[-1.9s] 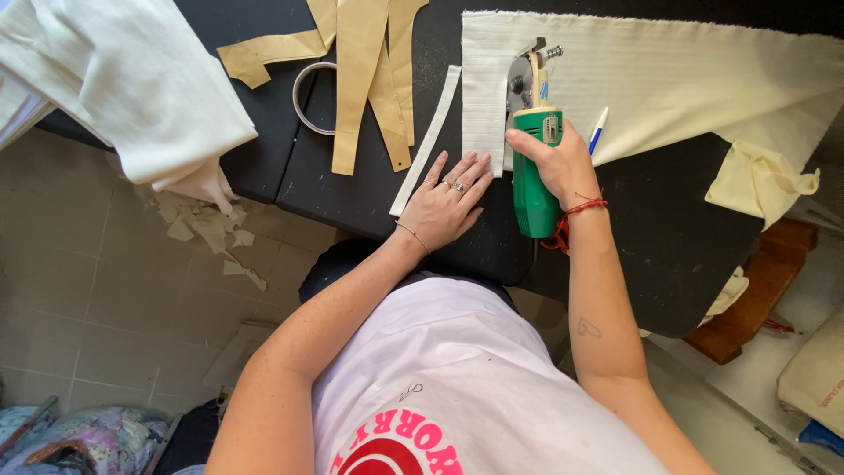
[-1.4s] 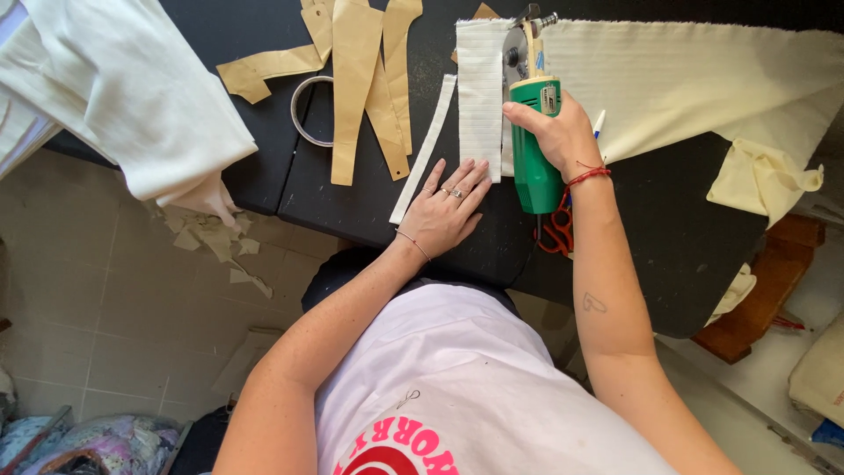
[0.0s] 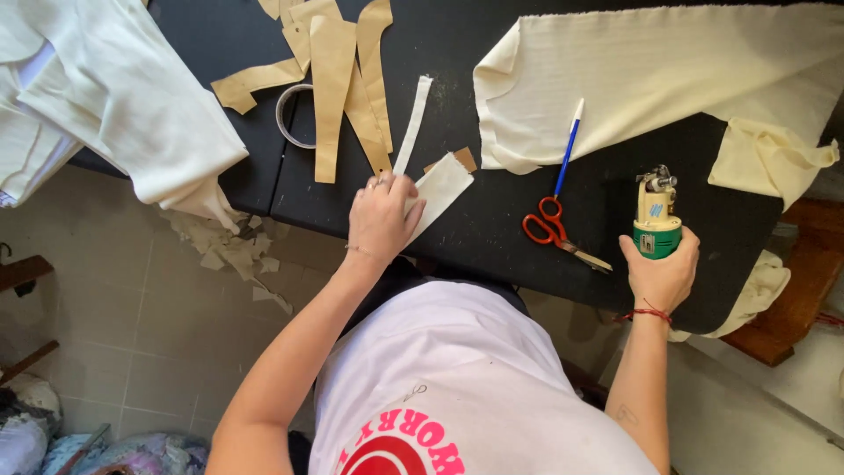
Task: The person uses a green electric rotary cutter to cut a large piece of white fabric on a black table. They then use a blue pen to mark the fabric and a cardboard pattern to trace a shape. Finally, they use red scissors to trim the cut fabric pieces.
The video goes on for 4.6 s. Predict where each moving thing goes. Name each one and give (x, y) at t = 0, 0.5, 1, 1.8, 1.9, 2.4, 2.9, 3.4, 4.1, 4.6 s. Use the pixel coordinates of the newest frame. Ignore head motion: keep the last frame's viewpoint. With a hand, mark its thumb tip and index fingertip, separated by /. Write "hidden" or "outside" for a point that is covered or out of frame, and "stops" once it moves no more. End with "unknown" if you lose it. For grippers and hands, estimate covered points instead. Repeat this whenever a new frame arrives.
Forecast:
green electric rotary cutter: (655, 227) (656, 255) stops
red-handled scissors: (562, 239) (562, 239) (573, 251) (568, 266) (572, 250) (522, 264) (512, 258) (512, 252) (525, 227) (517, 215)
wide white fabric strip: (439, 189) (449, 183) (473, 218) (480, 216) (484, 219) (472, 216) (475, 228) (480, 234) (464, 215) (447, 221)
small frayed fabric scrap: hidden hidden hidden hidden hidden hidden hidden (487, 209) (485, 187) (485, 187)
left hand: (421, 203)/(410, 197) (438, 176)/(433, 166) (462, 208)/(461, 216) (479, 213)/(481, 201) (483, 215)/(485, 204) (473, 211)/(471, 208) (475, 223)/(471, 222) (484, 225)/(480, 222) (465, 202)/(462, 201) (445, 206)/(446, 201)
right hand: (622, 239)/(674, 226) (606, 238)/(642, 228) (539, 261)/(558, 265) (541, 292)/(553, 272) (539, 272)/(563, 254) (525, 313)/(509, 268) (502, 310)/(509, 263) (497, 298)/(508, 251) (520, 263)/(531, 237) (522, 249)/(527, 225)

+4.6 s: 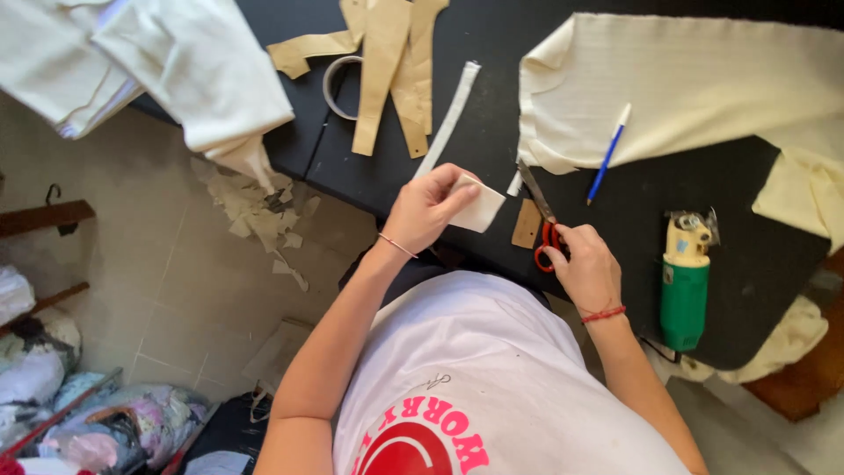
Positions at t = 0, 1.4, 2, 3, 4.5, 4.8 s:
red-handled scissors: (545, 218) (467, 222) stops
wide white fabric strip: (476, 206) (131, 96) (58, 85) (70, 109) (196, 104) (193, 106)
folded white ribbed fabric piece: (218, 73) (218, 73) (218, 73) (218, 73) (218, 73) (234, 78)
left hand: (476, 190)/(477, 186) (27, 101)/(6, 95) (50, 107)/(27, 100) outside outside (182, 57)/(142, 30)
right hand: (545, 251)/(553, 228) (146, 74)/(114, 53) (68, 72)/(30, 56) (91, 98)/(47, 94) (200, 101)/(185, 89) (194, 104)/(180, 91)

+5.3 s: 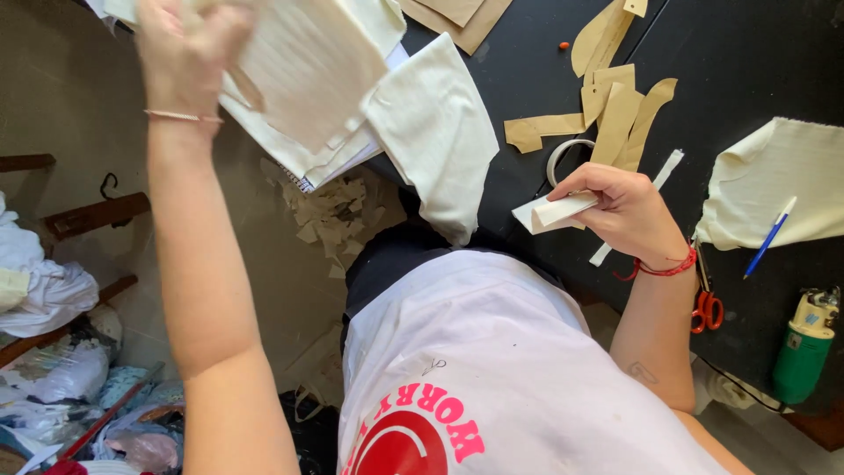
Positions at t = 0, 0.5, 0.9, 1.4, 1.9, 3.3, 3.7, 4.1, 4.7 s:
red-handled scissors: (705, 298) (705, 298) (705, 298) (705, 298) (705, 298) (742, 285) (732, 301) (735, 309) (778, 306)
large cream fabric: (778, 178) (778, 178) (778, 178) (778, 178) (778, 178) (778, 178) (778, 178) (777, 192) (828, 205)
wide white fabric strip: (557, 212) (560, 211) (582, 221) (592, 222) (583, 242) hidden (548, 234) stops
folded white ribbed fabric piece: (303, 73) (260, 61) stops
white fabric sleeve piece: (435, 132) (433, 127) (439, 126) (457, 133) (468, 144) (474, 153) stops
curved white fabric scrap: hidden hidden hidden hidden hidden (747, 170) (747, 170) (747, 170) (730, 239)
left hand: (254, 14)/outside (438, 202)/(467, 205) (477, 174)/(468, 190) (506, 216)/(485, 207) (456, 136)/(464, 132) (633, 256)/(627, 249) (720, 253)/(743, 243) (702, 229)/(691, 220) (720, 256)/(707, 255)
right hand: (558, 213)/(553, 201) (564, 207)/(559, 198) (591, 213)/(583, 201) (603, 216)/(593, 204) (611, 233)/(583, 227) (725, 293)/(732, 287) (712, 324)/(733, 304) (728, 340)/(733, 316) (795, 323)/(731, 318)

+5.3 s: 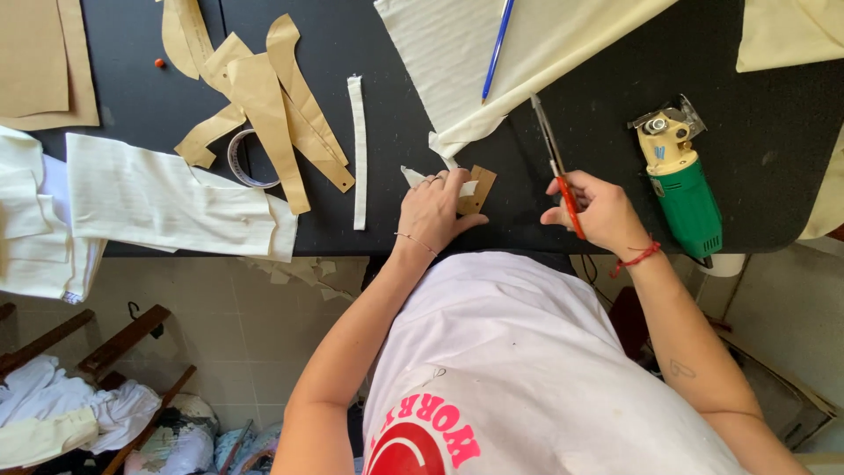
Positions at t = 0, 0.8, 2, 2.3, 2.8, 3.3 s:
narrow white fabric strip: (360, 152) (363, 131) hidden hidden hidden hidden
small brown cardboard tag: (477, 189) (477, 189) (459, 213) (476, 198) (460, 196) outside
curved white fabric scrap: (417, 178) (352, 156) hidden hidden hidden hidden
left hand: (479, 218)/(461, 184) (369, 177)/(350, 169) (239, 292)/(228, 302) (236, 287)/(201, 289) (444, 210)/(434, 161) (262, 12)/outside
right hand: (539, 218)/(549, 194) (498, 191)/(508, 171) (448, 215)/(438, 203) (484, 200)/(492, 167) (457, 200)/(470, 188) (482, 35)/(507, 32)

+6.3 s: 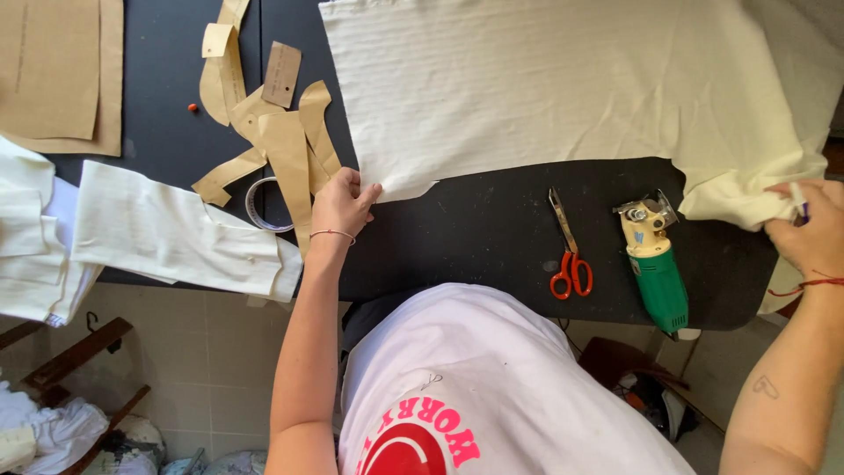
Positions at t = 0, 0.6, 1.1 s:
blue pen: (799, 205) (540, 181) (547, 154)
large cream fabric: (580, 86) (526, 79) (526, 79)
large brown cardboard pattern: (48, 69) (44, 66) (457, 93)
left hand: (376, 184)/(362, 191) (69, 113)/(70, 81) (418, 163)/(428, 154)
right hand: (772, 217)/(770, 191) (517, 171)/(505, 164) (566, 83)/(526, 100)

